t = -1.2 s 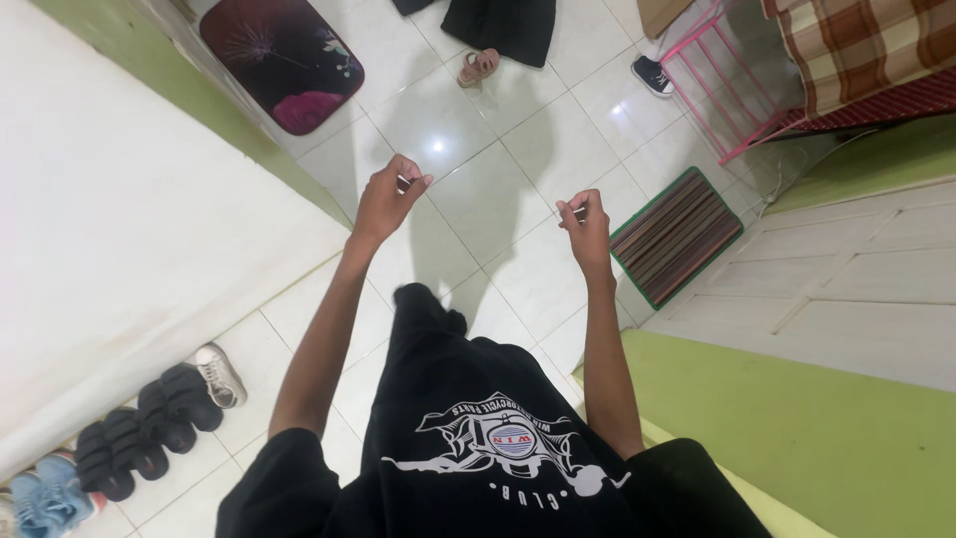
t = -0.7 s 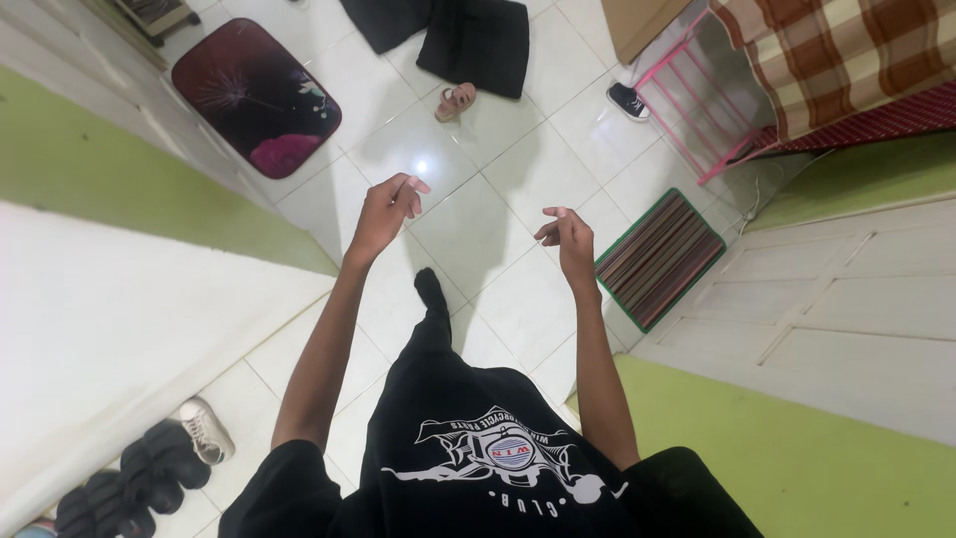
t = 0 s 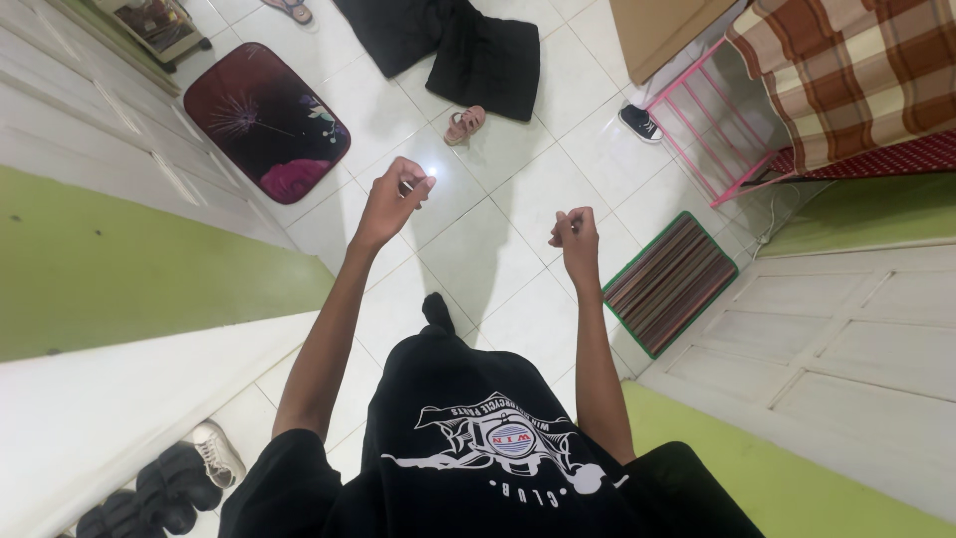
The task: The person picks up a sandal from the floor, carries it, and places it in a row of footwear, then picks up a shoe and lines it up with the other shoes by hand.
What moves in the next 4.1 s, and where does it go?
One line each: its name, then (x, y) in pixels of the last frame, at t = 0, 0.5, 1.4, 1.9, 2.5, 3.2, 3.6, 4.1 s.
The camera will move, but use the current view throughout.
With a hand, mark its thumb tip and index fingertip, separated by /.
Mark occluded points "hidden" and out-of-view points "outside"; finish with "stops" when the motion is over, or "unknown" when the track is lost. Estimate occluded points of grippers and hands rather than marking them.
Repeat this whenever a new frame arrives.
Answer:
left hand: (430, 180)/(423, 178) (431, 143)/(444, 161) (456, 38)/(467, 57) (488, 0)/(496, 17) outside outside outside outside
right hand: (560, 214)/(564, 220) (568, 183)/(563, 194) (604, 68)/(599, 97) (628, 34)/(624, 61) outside/(642, 18) outside outside outside

